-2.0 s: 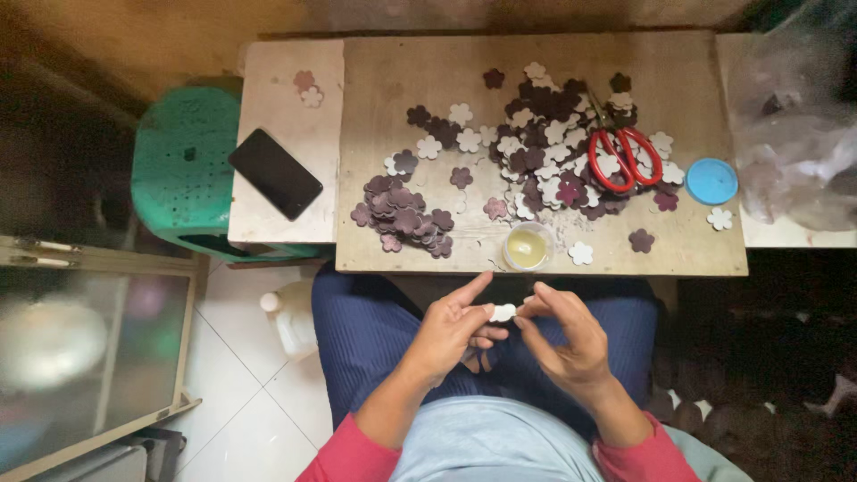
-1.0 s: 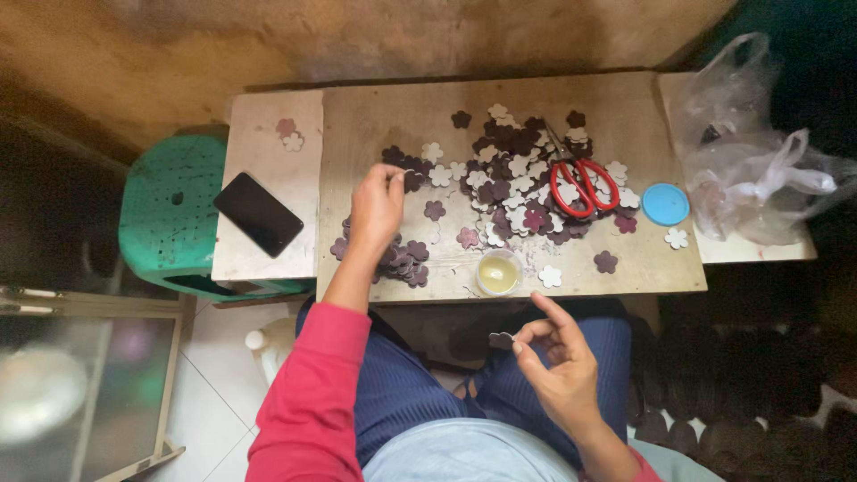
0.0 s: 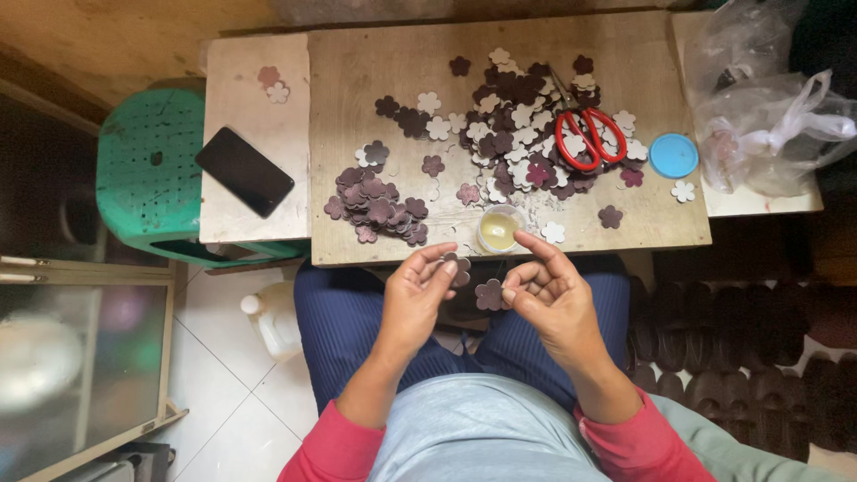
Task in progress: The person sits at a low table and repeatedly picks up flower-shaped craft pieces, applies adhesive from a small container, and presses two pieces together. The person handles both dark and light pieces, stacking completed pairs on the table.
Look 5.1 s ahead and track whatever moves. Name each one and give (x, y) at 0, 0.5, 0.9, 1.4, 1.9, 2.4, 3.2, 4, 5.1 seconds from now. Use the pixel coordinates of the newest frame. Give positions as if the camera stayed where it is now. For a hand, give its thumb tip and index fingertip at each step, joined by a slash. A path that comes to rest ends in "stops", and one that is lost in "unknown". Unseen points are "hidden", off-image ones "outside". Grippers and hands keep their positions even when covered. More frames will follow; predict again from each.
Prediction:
brown flower cutout with white back: (489, 295) (482, 299) (483, 301) (492, 301) (490, 286) (491, 282) (489, 283) (484, 283) (478, 276)
brown flower cutout with white back: (457, 272) (429, 269) (453, 275) (475, 289) (482, 276) stops
left hand: (452, 266)/(455, 246) (427, 265)/(427, 247) (445, 271)/(452, 250) (465, 288)/(477, 269) (466, 274)/(484, 255) (455, 268)/(482, 258) (463, 274)/(477, 253) (456, 269)/(479, 256) (475, 279)/(471, 252)
right hand: (510, 296)/(519, 236) (501, 301)/(509, 242) (504, 302)/(513, 245) (511, 297)/(515, 239) (510, 281)/(515, 224) (513, 281)/(516, 224) (512, 282)/(514, 228) (504, 281)/(512, 229) (492, 282)/(502, 233)

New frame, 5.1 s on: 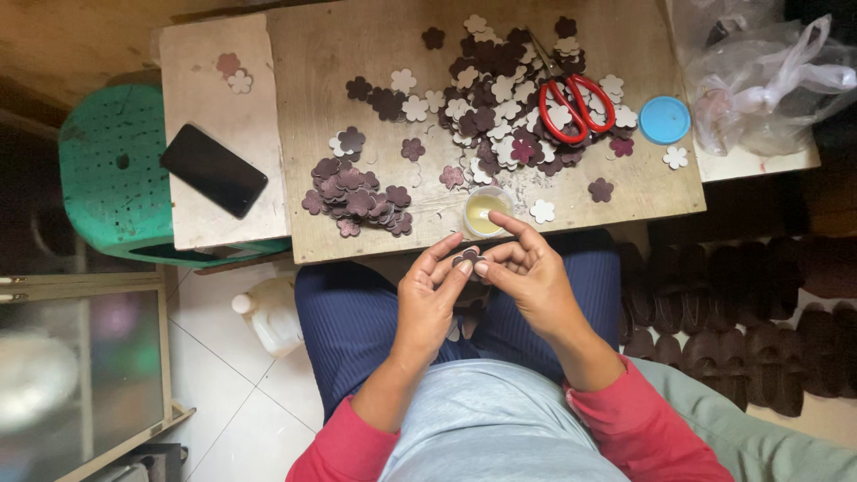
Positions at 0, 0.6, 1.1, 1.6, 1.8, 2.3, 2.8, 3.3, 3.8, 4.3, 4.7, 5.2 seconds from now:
brown flower cutout with white back: (469, 261) (475, 257) (478, 264) (479, 262) (477, 263) (478, 265) (474, 268) (477, 265) (477, 263) (345, 195) hidden hidden
brown flower cutout with white back: (467, 260) (473, 257) (477, 264) (477, 262) (477, 263) (477, 265) (473, 268) (476, 265) (477, 263) (345, 195) hidden hidden
left hand: (466, 265)/(460, 237) (472, 269)/(455, 233) (477, 278)/(460, 240) (474, 277)/(459, 239) (473, 276)/(459, 240) (470, 277)/(456, 241) (466, 268)/(455, 241) (470, 272)/(460, 244) (472, 270)/(464, 244) (344, 203)/(329, 184) (341, 194)/(329, 179) (340, 140)/(332, 128)
right hand: (484, 267)/(492, 215) (491, 261)/(498, 214) (491, 264)/(501, 215) (491, 260)/(503, 216) (489, 262)/(503, 215) (499, 261)/(515, 213) (487, 277)/(498, 222) (490, 272)/(500, 224) (490, 270)/(502, 222) (532, 253)/(544, 219) (519, 251)/(527, 218) (532, 249)/(543, 216)

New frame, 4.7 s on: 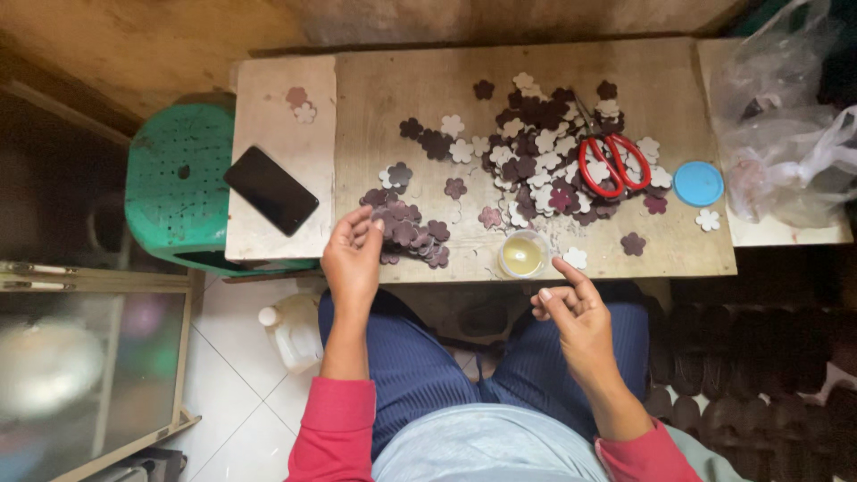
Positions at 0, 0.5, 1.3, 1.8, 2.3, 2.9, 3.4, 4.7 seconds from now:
brown flower cutout with white back: hidden hidden hidden (557, 206) (510, 303) (468, 317) (465, 286) (495, 301)
white flower cutout: (387, 177) (379, 180) (375, 147) stops
left hand: (380, 221)/(370, 207) (387, 173)/(381, 161) (415, 159)/(412, 152) (478, 257)/(475, 244) (515, 308)/(516, 287) (467, 314)/(469, 294) (456, 288)/(458, 262) (479, 299)/(468, 259)
right hand: (545, 294)/(555, 262) (558, 293)/(570, 262) (530, 218)/(541, 164) (549, 198)/(576, 156) (529, 305)/(537, 256) (497, 287)/(519, 256) (506, 299)/(534, 276) (512, 327)/(496, 302)

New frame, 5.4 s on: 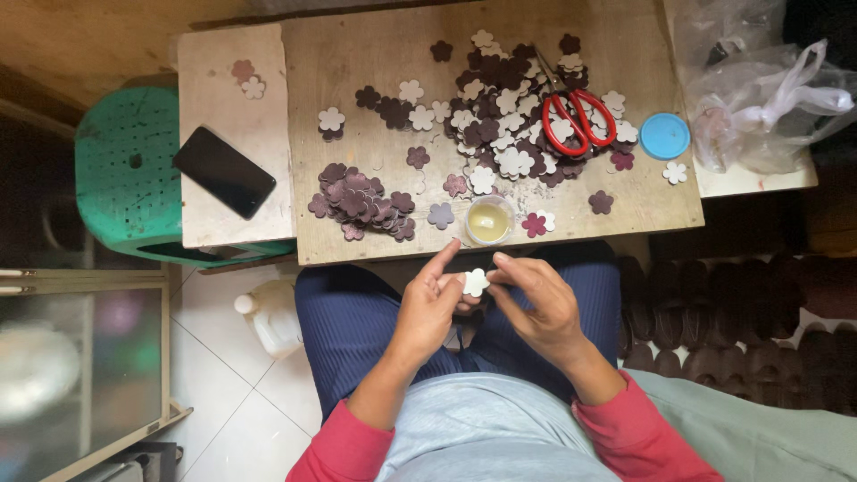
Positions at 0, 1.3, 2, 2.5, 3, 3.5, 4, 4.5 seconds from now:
brown flower cutout with white back: (475, 283) (484, 288) (480, 303) (478, 309) (479, 311) (477, 305) (474, 295) (471, 284)
brown flower cutout with gray back: (441, 214) (456, 279) (468, 303) (471, 309) (477, 311) (475, 305) (473, 295) (470, 284)
left hand: (464, 277)/(458, 241) (447, 277)/(456, 258) (456, 284)/(484, 283) (460, 285)/(488, 287) (475, 297)/(490, 286) (475, 306)/(455, 266) (470, 297)/(452, 252) (469, 287)/(463, 250)
right hand: (492, 288)/(499, 253) (503, 288)/(503, 239) (499, 300)/(495, 247) (495, 303)/(493, 246) (490, 302)/(491, 245) (491, 299)/(494, 236) (512, 285)/(534, 214) (498, 278)/(523, 221)

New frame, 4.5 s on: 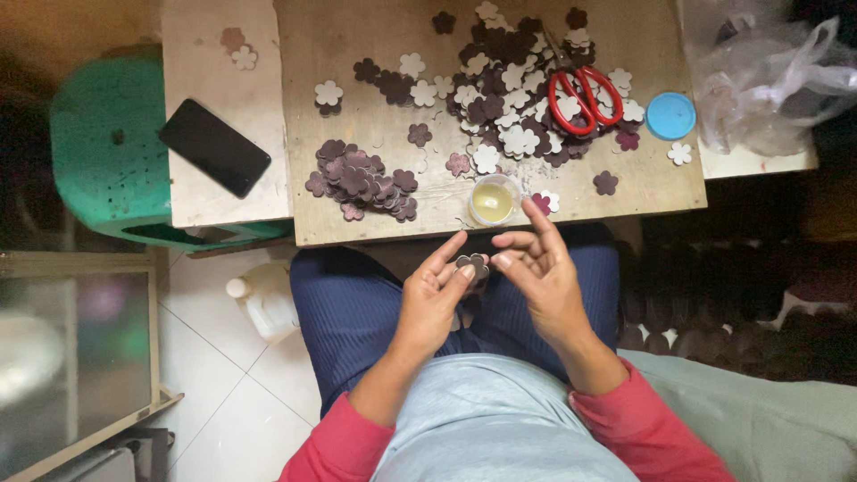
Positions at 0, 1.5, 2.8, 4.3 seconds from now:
left hand: (470, 269)/(464, 233) (482, 276)/(463, 236) (337, 95)/(318, 73) (458, 222)/(458, 212)
right hand: (501, 260)/(526, 203) (494, 275)/(519, 213) (526, 260)/(550, 211) (529, 138)/(555, 81)

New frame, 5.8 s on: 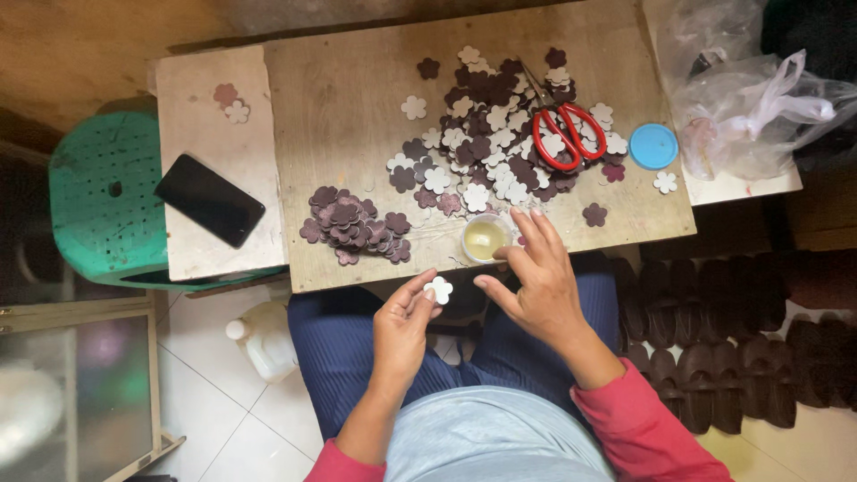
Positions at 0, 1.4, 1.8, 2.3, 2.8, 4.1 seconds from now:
brown flower cutout with white back: (438, 289) (458, 303) (461, 303) (481, 306) (524, 289) (476, 331)
brown flower cutout with white back: (438, 179) (438, 179) (438, 179) (438, 179) hidden (465, 330)
left hand: (432, 292)/(434, 271) (445, 301)/(428, 264) (444, 301)/(429, 265) (456, 290)/(452, 263) (443, 191)/(445, 162) (448, 303)/(477, 307)
right hand: (478, 281)/(501, 254) (483, 317)/(466, 297) (511, 303)/(510, 290) (500, 310)/(515, 279) (542, 302)/(576, 250) (496, 323)/(491, 258)

